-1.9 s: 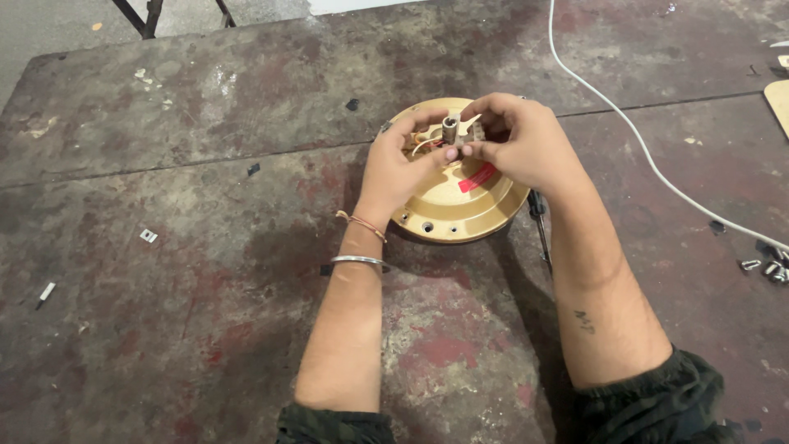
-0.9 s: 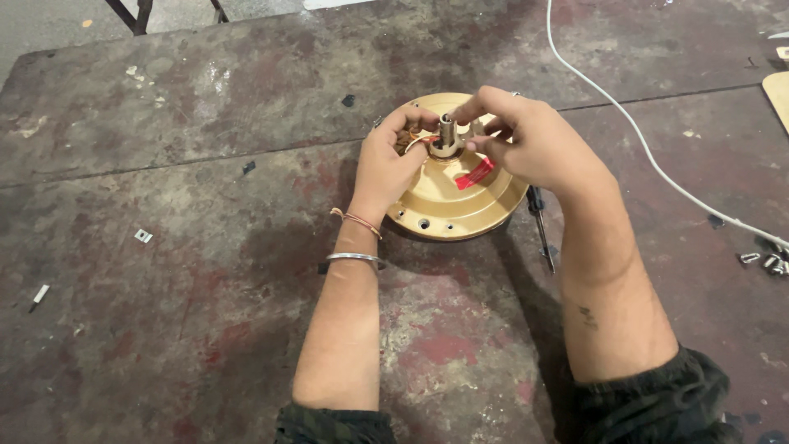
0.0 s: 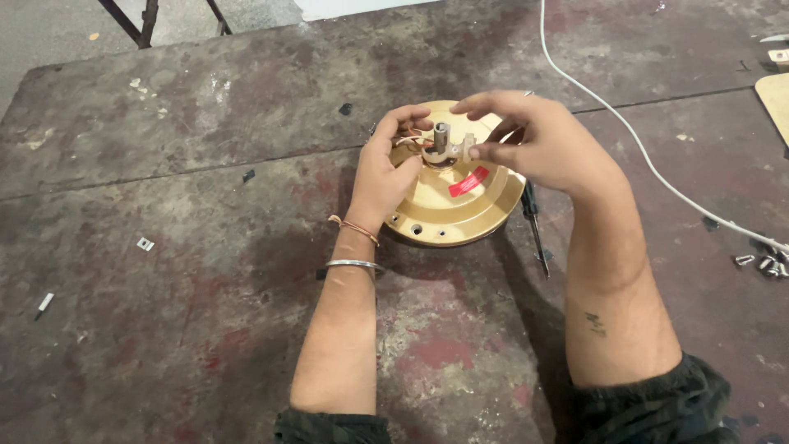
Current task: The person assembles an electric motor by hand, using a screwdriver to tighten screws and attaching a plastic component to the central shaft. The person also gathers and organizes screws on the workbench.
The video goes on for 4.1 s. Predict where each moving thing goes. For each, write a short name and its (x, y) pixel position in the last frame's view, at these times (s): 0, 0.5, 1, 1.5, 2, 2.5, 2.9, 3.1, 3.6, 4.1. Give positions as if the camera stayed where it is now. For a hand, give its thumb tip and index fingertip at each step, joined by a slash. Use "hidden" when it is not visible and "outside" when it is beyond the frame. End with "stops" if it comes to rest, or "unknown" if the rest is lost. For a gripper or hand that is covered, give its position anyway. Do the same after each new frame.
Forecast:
round gold fan motor: (443, 174) (443, 174) (443, 174) (443, 174) (443, 174) (443, 174) (443, 174) (443, 174) (434, 179) (438, 193)
translucent plastic connector with ring: (456, 149) (457, 151) (456, 153) (455, 157) (457, 156) (454, 153) (452, 154) (452, 151) (438, 154) (431, 162)
black screwdriver: (534, 223) (534, 223) (534, 223) (534, 223) (534, 223) (534, 223) (534, 223) (545, 215) (582, 222) (651, 302)
left hand: (414, 157)/(424, 112) (415, 160)/(414, 98) (427, 156)/(417, 97) (422, 149)/(422, 100) (451, 163)/(433, 92) (468, 171)/(443, 103) (466, 169)/(443, 125) (464, 164)/(440, 119) (454, 165)/(423, 122) (427, 176)/(394, 123)
right hand: (474, 155)/(464, 114) (481, 159)/(471, 105) (486, 160)/(475, 141) (483, 163)/(470, 146) (484, 162)/(472, 147) (525, 150)/(521, 138) (518, 187)/(521, 160) (547, 177)/(531, 161) (563, 148)/(580, 122) (594, 165)/(589, 135)

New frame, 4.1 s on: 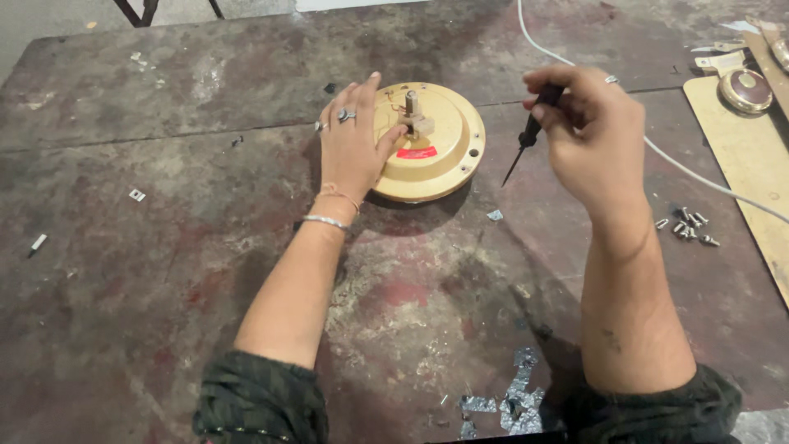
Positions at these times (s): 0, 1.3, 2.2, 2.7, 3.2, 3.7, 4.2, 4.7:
round gold fan motor: (413, 142) (419, 143) (425, 132) (424, 124) (427, 133) stops
black screwdriver: (530, 133) (541, 116) (502, 63) (493, 48) (534, 35) (541, 36) (537, 38) (517, 51)
left hand: (405, 129)/(376, 77) (389, 190)/(387, 182) (457, 186)/(447, 183) (452, 180)/(453, 172) (441, 178)/(439, 173) (475, 183)/(471, 183) (483, 191)/(486, 164) (472, 188)/(463, 185)
right hand: (542, 109)/(536, 79) (537, 100)/(539, 68) (543, 94)/(529, 64) (533, 91)/(520, 61) (578, 76)/(571, 48) (576, 70)/(570, 49) (568, 72)/(559, 52) (539, 84)/(534, 55)

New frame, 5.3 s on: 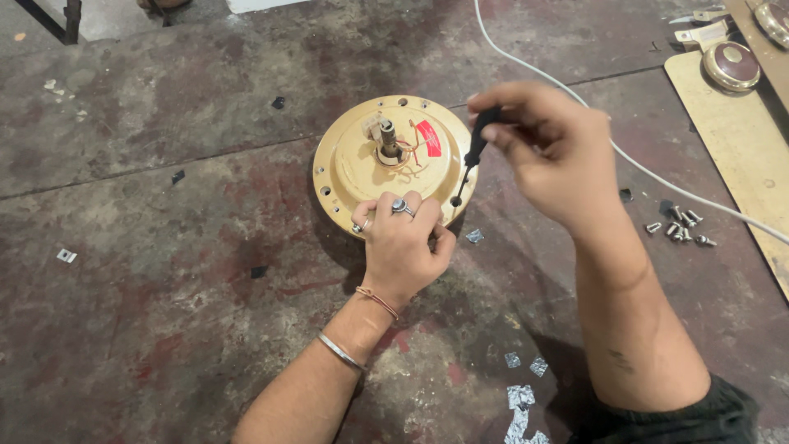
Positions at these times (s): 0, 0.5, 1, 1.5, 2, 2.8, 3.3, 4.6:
black screwdriver: (475, 153) (469, 165) (518, 148) (515, 186) (487, 179) (521, 206) (563, 205) (540, 209)
left hand: (440, 229)/(434, 225) (438, 226)/(430, 230) (425, 223)/(419, 229) (455, 225)/(443, 221) (461, 225)/(447, 217) (445, 213)/(424, 179) (433, 208)/(433, 191) (452, 235)/(465, 218)
right hand: (486, 132)/(478, 103) (454, 172)/(476, 145) (520, 99)/(532, 100) (488, 143)/(509, 143) (475, 145)/(493, 142) (471, 146)/(481, 154) (497, 162)/(498, 189) (474, 144)/(494, 194)

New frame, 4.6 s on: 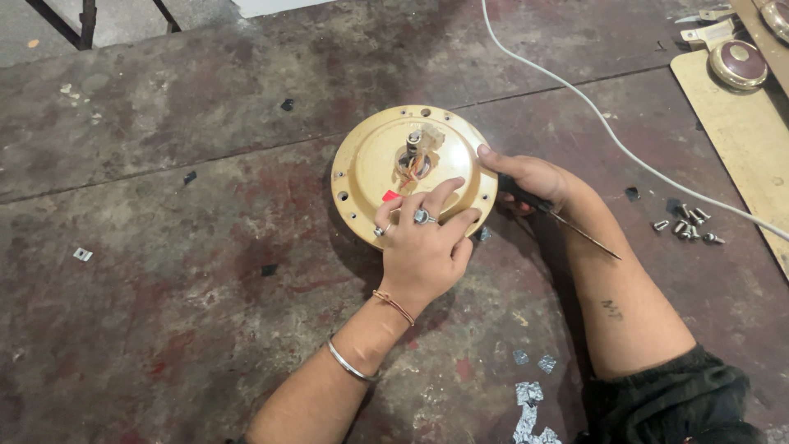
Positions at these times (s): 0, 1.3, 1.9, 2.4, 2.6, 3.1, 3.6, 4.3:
round gold fan motor: (414, 176) (398, 163) (404, 171) stops
black screwdriver: (549, 210) (485, 204) (501, 222) (517, 238) stops
left hand: (462, 236)/(474, 218) (455, 217)/(461, 176) (438, 245)/(366, 182) (431, 241)/(381, 180) (427, 240)/(382, 182) (429, 237)/(360, 175) (386, 216)/(327, 176) (351, 199)/(324, 179)
right hand: (482, 146)/(503, 194) (479, 170)/(501, 157) (482, 204)/(494, 170) (449, 228)/(443, 177) (469, 227)/(459, 209) (456, 225)/(456, 213) (440, 231)/(453, 214) (459, 214)/(473, 209)

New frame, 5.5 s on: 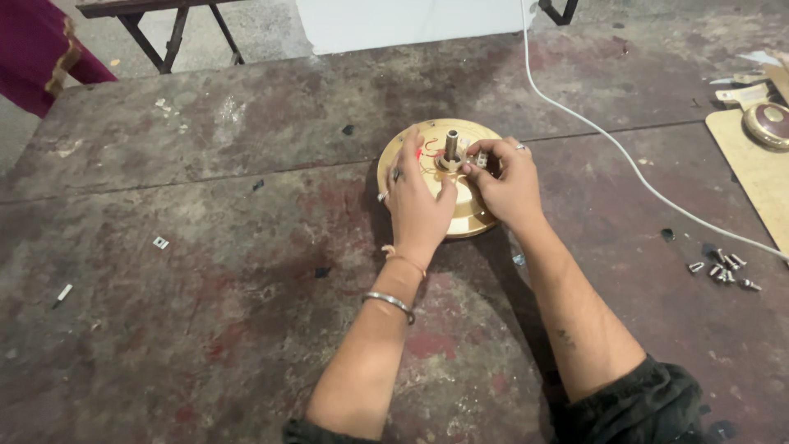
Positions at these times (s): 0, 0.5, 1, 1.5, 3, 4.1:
translucent plastic connector with ring: (467, 162) (467, 150) (470, 148) (467, 149) (464, 137) (576, 225)
left hand: (450, 180)/(413, 130) (461, 169)/(442, 148) (462, 165)/(435, 146) (460, 166)/(433, 141) (469, 158)/(459, 127) (549, 218)/(569, 193)
right hand: (466, 168)/(473, 152) (473, 158)/(474, 136) (476, 155)/(483, 133) (476, 160)/(480, 136) (484, 138)/(487, 118) (551, 243)/(582, 210)

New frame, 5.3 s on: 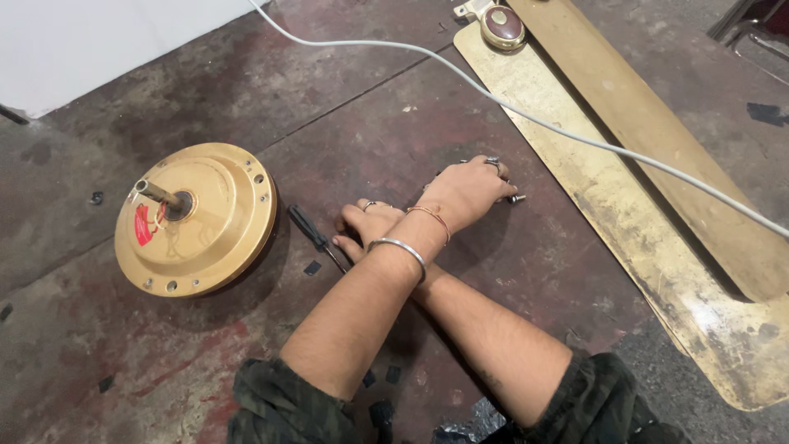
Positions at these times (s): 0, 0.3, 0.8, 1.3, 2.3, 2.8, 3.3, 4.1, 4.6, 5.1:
translucent plastic connector with ring: (419, 204) (440, 196) (440, 196) (440, 196) (442, 196) (442, 197) (310, 263) (10, 414) outside outside
bunch of silver screws: (475, 206) (475, 206) (475, 206) (475, 206) (475, 206) (458, 196) (449, 206) (143, 384) outside hidden
long gray metal pin: hidden hidden hidden (415, 102) (390, 176) hidden hidden hidden hidden hidden
left hand: (495, 193)/(513, 190) (503, 188)/(505, 184) (486, 166)/(492, 163) (407, 107)/(413, 99) (458, 230)/(456, 172) (462, 209)/(455, 189) (458, 204)/(454, 199) (46, 384)/(36, 384) outside outside
right hand: (334, 240)/(344, 227) (333, 240)/(343, 226) (337, 239)/(346, 228) (335, 239)/(347, 233) (497, 220)/(495, 180) (473, 203)/(467, 182) (468, 205)/(468, 185) (225, 315)/(215, 312) (6, 377)/outside (3, 400)/outside

